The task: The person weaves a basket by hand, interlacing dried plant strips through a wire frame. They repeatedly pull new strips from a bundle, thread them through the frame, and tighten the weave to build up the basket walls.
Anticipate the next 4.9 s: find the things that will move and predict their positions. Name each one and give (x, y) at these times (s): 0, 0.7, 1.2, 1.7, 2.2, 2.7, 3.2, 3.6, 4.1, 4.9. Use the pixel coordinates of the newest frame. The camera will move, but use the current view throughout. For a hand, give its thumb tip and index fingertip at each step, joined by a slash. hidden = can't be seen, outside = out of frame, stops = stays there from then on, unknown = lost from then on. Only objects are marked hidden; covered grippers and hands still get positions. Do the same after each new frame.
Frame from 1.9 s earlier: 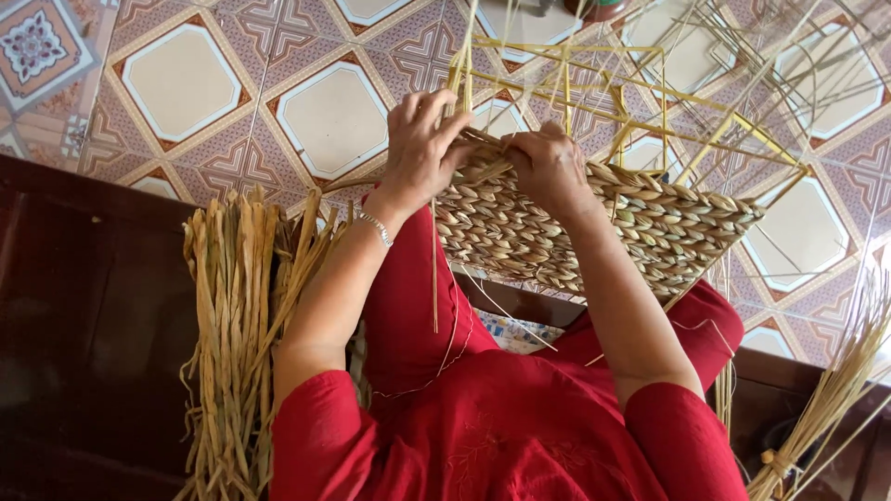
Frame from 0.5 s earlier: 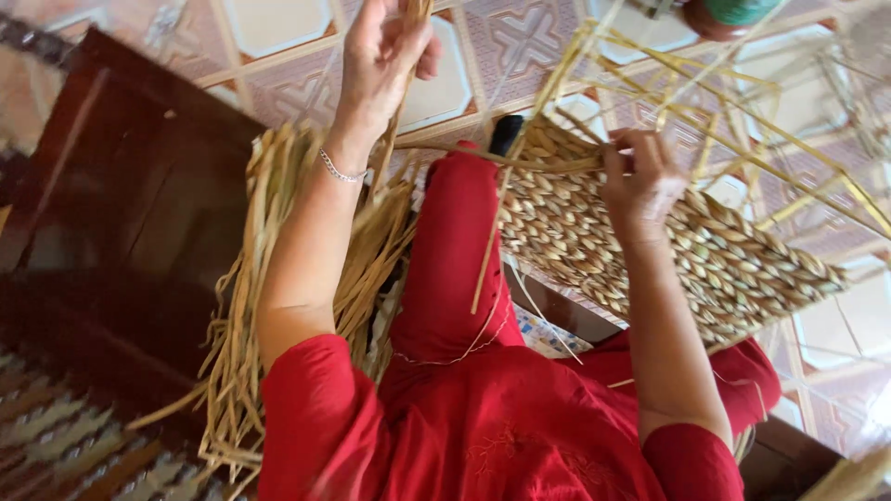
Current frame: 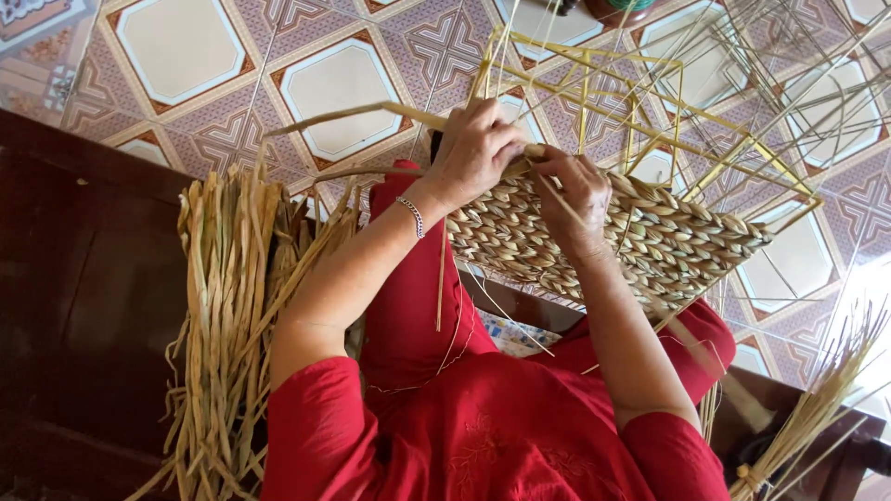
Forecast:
woven basket on yellow wire frame: (606, 202) (618, 207) (621, 210) (625, 212) stops
long dried plant strip: (480, 136) (375, 133) (379, 132) (366, 149) (358, 232) (400, 215) (358, 192) (354, 66) (297, 61) (379, 142)
shorter dried plant strip: (390, 171) (393, 186) (390, 174) (368, 39) (422, 48) (360, 167) (369, 137) (341, 157) (361, 227) (376, 225)
left hand: (525, 150)/(522, 143) (476, 180)/(477, 169) (448, 185)/(460, 162) (505, 145)/(507, 135) (500, 152)/(504, 160) (461, 147)/(458, 141) (475, 165)/(480, 150) (492, 164)/(495, 159) (473, 135)/(484, 143) (473, 139)/(460, 131)
right hand: (532, 169)/(538, 166) (543, 137)/(555, 121) (535, 140)/(528, 139) (539, 152)/(535, 144) (536, 144)/(533, 138) (530, 136)/(528, 144) (514, 146)/(505, 139) (515, 142)/(517, 140) (515, 141)/(515, 133) (514, 127)/(517, 125)

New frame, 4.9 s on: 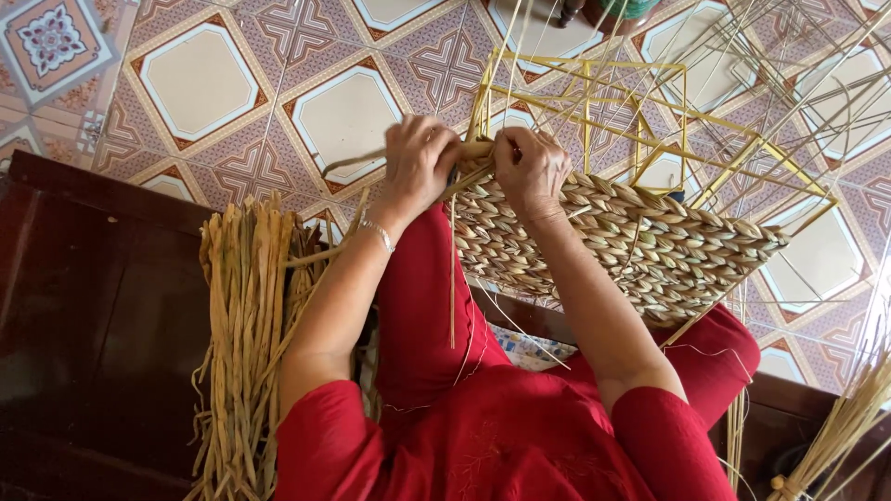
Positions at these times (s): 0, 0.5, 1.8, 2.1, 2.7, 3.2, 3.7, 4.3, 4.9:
woven basket on yellow wire frame: (620, 206) (618, 211) (583, 204) (590, 199) (598, 200) (604, 214) (595, 207) stops
long dried plant strip: (376, 154) (364, 149) (391, 170) (387, 178) (413, 194) (413, 199) (413, 198) (411, 196) (395, 203)
shorter dried plant strip: (376, 234) (342, 119) (475, 120) (480, 106) (475, 75) (501, 66) (481, 103) (437, 100) (528, 159)
left hand: (466, 148)/(453, 140) (425, 127)/(432, 119) unknown
right hand: (505, 135)/(508, 133) (480, 158)/(478, 145) (484, 134)/(487, 127) (487, 133)/(489, 124) (490, 129)/(492, 111) (458, 149)/(471, 151) (489, 145)/(481, 133) (478, 156)/(464, 150) (470, 148)/(464, 141)

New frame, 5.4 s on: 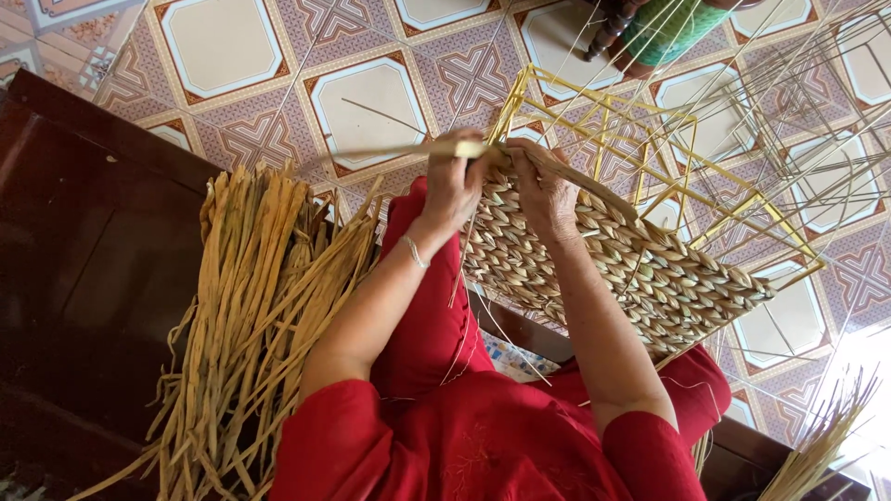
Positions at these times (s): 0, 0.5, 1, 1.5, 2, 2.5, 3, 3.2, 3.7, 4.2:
woven basket on yellow wire frame: (622, 234) (623, 232) (622, 236) (623, 238) (627, 241) (643, 243) (628, 241) (628, 244) (636, 242) (636, 243)
long dried plant strip: (425, 147) (422, 110) (493, 110) (475, 58) (482, 59) (543, 221) (543, 335) (521, 332) (526, 330) (475, 327)
shorter dried plant strip: (578, 178) (580, 181) (584, 185) (535, 132) (536, 142) (560, 155) (546, 82) (509, 111) (603, 186) (586, 188)
left hand: (489, 152)/(487, 147) (475, 139)/(479, 141) (491, 136)/(495, 135) (508, 139)/(515, 143) (511, 141)/(510, 141) (528, 151)/(529, 145) (535, 134)/(531, 135) (534, 135)/(535, 142) (528, 173)/(554, 151) (521, 173)/(524, 165)
right hand: (515, 149)/(507, 144) (516, 146)/(504, 141) (526, 155)/(517, 136) (527, 138)/(535, 123) (535, 157)/(527, 158) (591, 227)/(575, 213) (533, 308)/(526, 300) (531, 272)/(518, 264) (564, 171)/(569, 165) (569, 176)/(579, 182)

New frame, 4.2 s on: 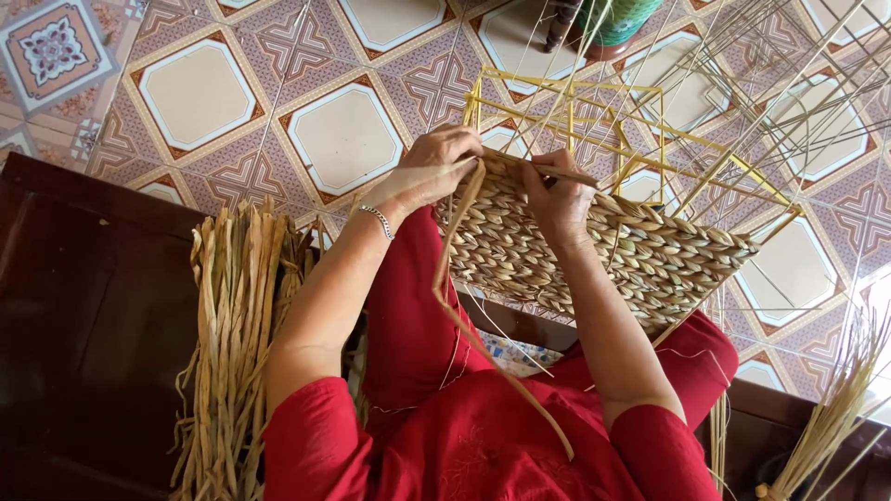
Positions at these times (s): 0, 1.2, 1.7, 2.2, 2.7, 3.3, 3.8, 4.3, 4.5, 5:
long dried plant strip: (459, 323) (608, 238) (663, 157) (629, 203) (627, 252) (573, 267) (570, 268) (598, 280) (654, 234) (728, 229)
shorter dried plant strip: (543, 168) (533, 177) (550, 237) (544, 220) (561, 198) (545, 171) (544, 173) (547, 189) (547, 195) (546, 209)
left hand: (478, 166)/(479, 158) (500, 131)/(498, 129) (517, 192)/(503, 178) (491, 161)/(496, 158) (500, 135)/(512, 113) (520, 196)/(510, 182) (511, 164)/(509, 166) (525, 143)/(531, 144) (531, 156)/(541, 156) (550, 199)/(540, 183)
right hand: (524, 161)/(535, 164) (558, 185)/(570, 193) (553, 137)/(581, 146) (537, 164)/(558, 170) (573, 174)/(558, 190) (569, 165)/(569, 173) (551, 171)/(569, 174) (545, 226)/(566, 202) (602, 213)/(599, 218) (605, 169)/(629, 180)

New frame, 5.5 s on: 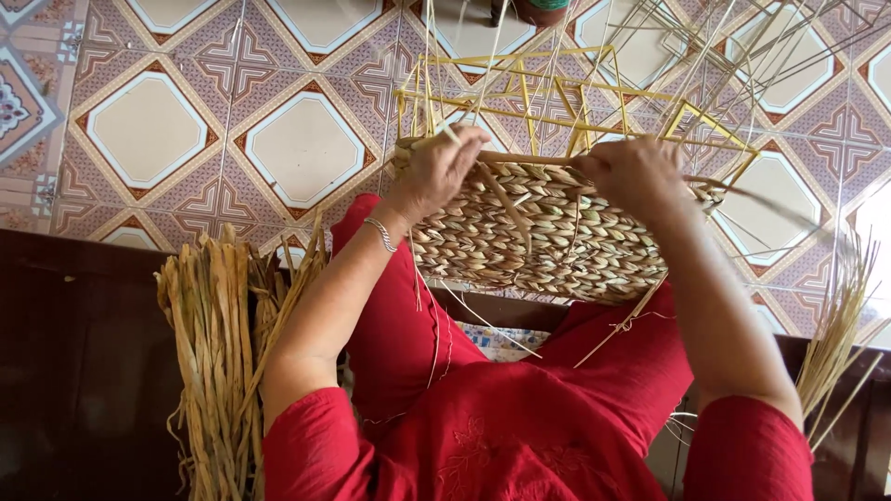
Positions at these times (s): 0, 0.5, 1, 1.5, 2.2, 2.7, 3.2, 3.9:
long dried plant strip: (668, 175) (581, 230) (623, 226) (575, 250) (582, 251) (584, 233) (584, 221) (574, 227)
shorter dried plant strip: (508, 206) (505, 168) (520, 172) (533, 165) (519, 170) stops
thin pale reed stick: hidden hidden hidden hidden hidden (352, 95) (350, 68) (364, 71)
left hand: (484, 152)/(485, 151) (477, 148)/(481, 134) (496, 143)/(511, 131) (513, 181)/(500, 165) (494, 142)/(492, 141) (371, 155)/(353, 187) (358, 97)/(364, 101) (366, 80)/(359, 55)
right hand: (573, 159)/(589, 182) (508, 163)/(535, 171) (528, 177)/(535, 172) (553, 166)/(569, 171) (528, 165)/(552, 166) (523, 172)/(544, 176) (526, 174)/(546, 179) (517, 175)/(537, 182)

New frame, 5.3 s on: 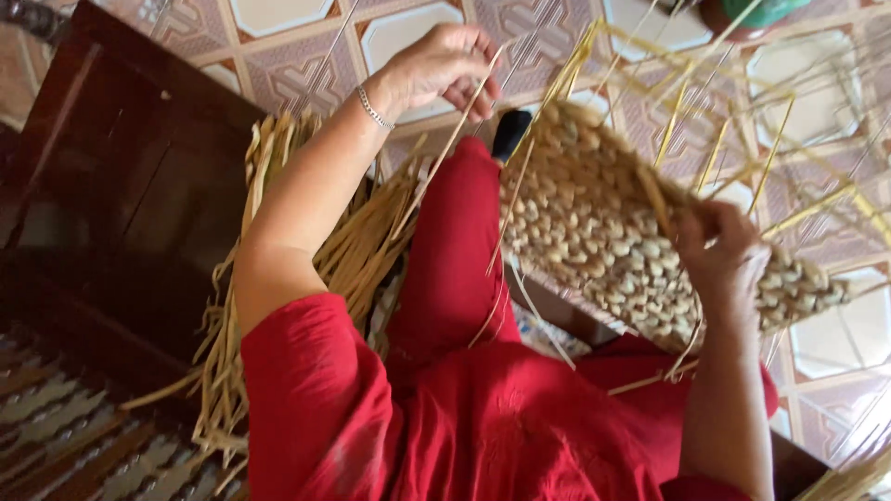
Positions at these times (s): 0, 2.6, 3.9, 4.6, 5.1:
long dried plant strip: (689, 271) (667, 251) stops
thin pale reed stick: (452, 136) (477, 47) (331, 116) (328, 119) (485, 86)
large black scissors: hidden outside (445, 201) (431, 175) (775, 348)
left hand: (490, 66)/(494, 63) (443, 69)/(443, 61) (374, 95)/(368, 102) (363, 85)/(358, 90) (534, 78)/(522, 71)
right hand: (686, 214)/(697, 215) outside (466, 209)/(448, 235) (434, 187)/(423, 185) (759, 367)/(759, 353)

